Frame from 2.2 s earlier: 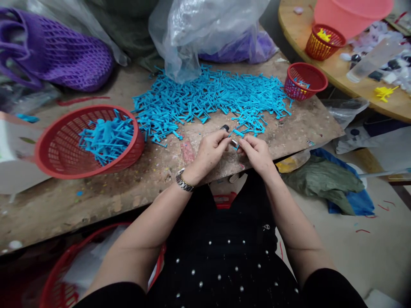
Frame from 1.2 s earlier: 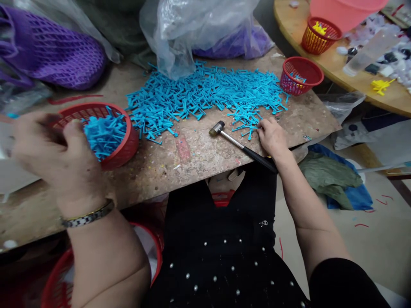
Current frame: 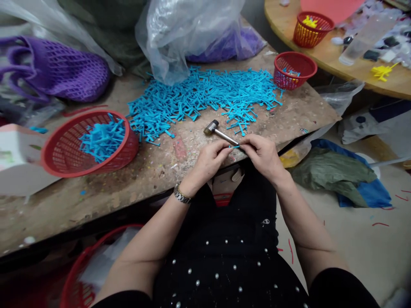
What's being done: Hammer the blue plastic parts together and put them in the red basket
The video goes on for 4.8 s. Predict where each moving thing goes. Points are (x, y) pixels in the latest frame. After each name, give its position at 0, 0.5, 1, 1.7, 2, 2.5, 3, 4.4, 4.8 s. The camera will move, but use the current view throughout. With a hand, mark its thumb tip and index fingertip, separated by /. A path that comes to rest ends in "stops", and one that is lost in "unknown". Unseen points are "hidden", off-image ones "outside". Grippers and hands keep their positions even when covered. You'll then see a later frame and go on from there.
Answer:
blue plastic part: (236, 147) (234, 148) (236, 146) (231, 152) (230, 152) (229, 151) (227, 145) (227, 152) (228, 153)
blue plastic part: hidden hidden hidden hidden hidden hidden (217, 141) (220, 155) (221, 156)
left hand: (232, 148)/(235, 149) (234, 149)/(229, 154) (211, 129)/(214, 132) (192, 113)/(195, 116) (191, 112)/(193, 115) (187, 113)/(190, 117) (209, 145)/(214, 147) (224, 157)/(220, 159) (225, 159)/(221, 160)
right hand: (242, 145)/(239, 149) (235, 144)/(237, 144) (235, 143)/(234, 148) (230, 152)/(228, 155) (230, 152)/(228, 155) (229, 152)/(228, 154) (226, 151)/(224, 146) (231, 157)/(224, 154) (231, 158)/(223, 155)

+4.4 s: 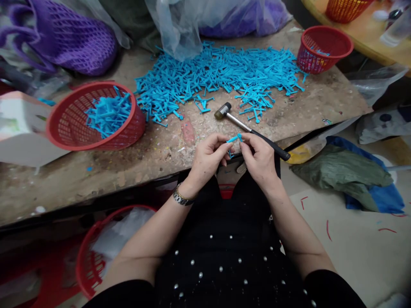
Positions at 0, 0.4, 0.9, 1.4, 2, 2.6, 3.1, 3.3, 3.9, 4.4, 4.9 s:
small hammer with black grip: (252, 132) (252, 132) (252, 132) (252, 132) (252, 132) (252, 132) (252, 132) (254, 131) (253, 141) (254, 143) (256, 141)
blue plastic part: (240, 138) (240, 139) (240, 140) (239, 141) (239, 145) (241, 136) (221, 126) (222, 125) (225, 127) stops
blue plastic part: (232, 140) (233, 141) (233, 142) (234, 142) (235, 145) (232, 131) (216, 119) (218, 119) (221, 120) (222, 121) (224, 123)
left hand: (237, 142)/(231, 144) (238, 144)/(232, 145) (238, 143)/(232, 146) (235, 144)/(232, 146) (233, 146)/(234, 151) (229, 141)/(227, 148) (211, 125)/(212, 133) (213, 123)/(215, 129) (214, 125)/(217, 130) stops
right hand: (244, 143)/(235, 139) (243, 145)/(235, 140) (243, 146)/(234, 141) (243, 148)/(234, 143) (242, 151)/(233, 147) (245, 141)/(241, 135) (251, 134)/(249, 132) (253, 133)/(250, 131) (254, 146)/(247, 135) (256, 146)/(249, 130) (256, 145)/(250, 132)

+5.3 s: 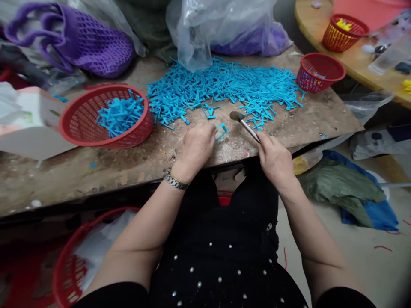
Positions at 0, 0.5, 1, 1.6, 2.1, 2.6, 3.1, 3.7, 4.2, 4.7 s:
small hammer with black grip: (259, 140) (249, 144) (246, 142) stops
blue plastic part: (223, 132) (122, 87) hidden hidden hidden hidden hidden hidden hidden hidden
blue plastic part: (220, 127) (108, 75) hidden hidden hidden hidden hidden hidden hidden hidden
blue plastic part: hidden hidden hidden hidden hidden (212, 113) (237, 137) (242, 145) (243, 147) (235, 140)
left hand: (214, 130)/(214, 135) (100, 95)/(98, 83) (199, 106)/(205, 103) (205, 106)/(210, 109) (202, 107)/(207, 108) (209, 116)/(210, 122) (238, 140)/(235, 145) (242, 146)/(239, 154) (242, 148)/(242, 153) (232, 144)/(234, 148)
right hand: (259, 145)/(256, 133) (247, 144)/(244, 138) (243, 143)/(240, 136) (261, 136)/(255, 132) (260, 128)/(259, 129) (263, 126)/(260, 128) (251, 135)/(246, 141) (243, 137)/(247, 142) (245, 139)/(246, 144) (246, 148)/(245, 149)

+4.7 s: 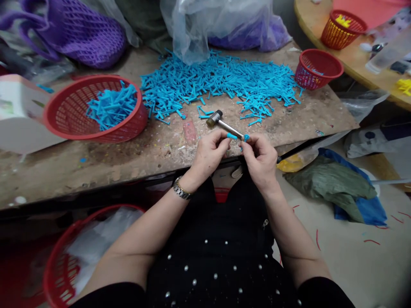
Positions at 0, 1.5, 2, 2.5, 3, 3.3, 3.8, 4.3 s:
blue plastic part: (232, 136) (236, 142) (237, 143) (237, 143) (238, 144) (239, 145) (238, 136) (221, 125)
blue plastic part: (246, 139) (244, 141) (244, 142) (244, 142) (244, 143) (243, 144) (246, 140) (226, 133)
left hand: (229, 140)/(231, 144) (241, 142)/(237, 143) (243, 143)/(238, 146) (242, 144)/(238, 147) (240, 146)/(238, 148) (238, 147)/(237, 149) (235, 145)/(238, 144) (216, 132)/(216, 140)
right hand: (243, 144)/(242, 144) (247, 147)/(240, 144) (247, 148)/(240, 146) (248, 148)/(240, 146) (246, 150)/(239, 147) (246, 151)/(239, 149) (245, 147)/(244, 135) (245, 141)/(244, 139)

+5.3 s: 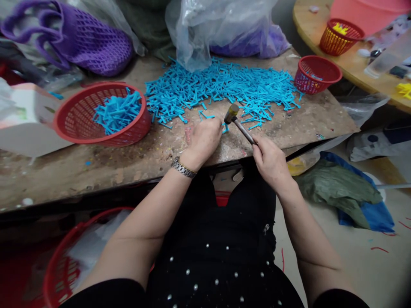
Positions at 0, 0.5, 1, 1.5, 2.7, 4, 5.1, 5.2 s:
blue plastic part: hidden hidden hidden hidden hidden (198, 118) (238, 154) (238, 155)
left hand: (220, 127)/(220, 131) (216, 129)/(217, 133) (215, 130)/(219, 135) (215, 128)/(217, 134) (189, 108)/(194, 108) (198, 108)/(200, 108) (244, 152)/(237, 154) (244, 153)/(237, 155)
right hand: (254, 147)/(247, 139) (255, 147)/(248, 138) (254, 148)/(247, 135) (255, 146)/(250, 132) (247, 143)/(243, 137) (250, 143)/(244, 137) (245, 148)/(243, 147) (244, 149)/(244, 150)

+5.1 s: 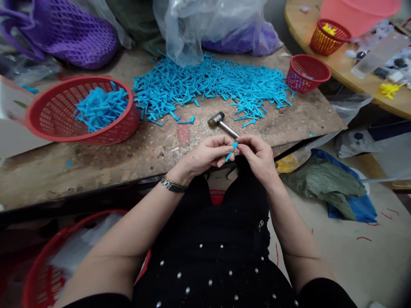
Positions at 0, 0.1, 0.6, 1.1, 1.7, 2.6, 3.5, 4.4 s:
blue plastic part: (232, 151) (232, 152) (231, 148) (227, 144) (228, 142) (234, 152) (231, 143) (233, 145)
blue plastic part: hidden hidden hidden hidden (248, 125) (241, 146) stops
left hand: (238, 149)/(231, 151) (238, 151)/(231, 152) (232, 149)/(234, 150) (228, 146)/(227, 148) (228, 142)/(225, 145) (238, 153)/(235, 156) (234, 144)/(231, 145) (236, 146)/(232, 145)
right hand: (238, 145)/(236, 145) (238, 146)/(237, 148) (235, 147)/(237, 151) (248, 124)/(243, 124) (249, 125)/(250, 127) (247, 142)/(244, 143) (247, 149)/(240, 142) (246, 152)/(238, 143)

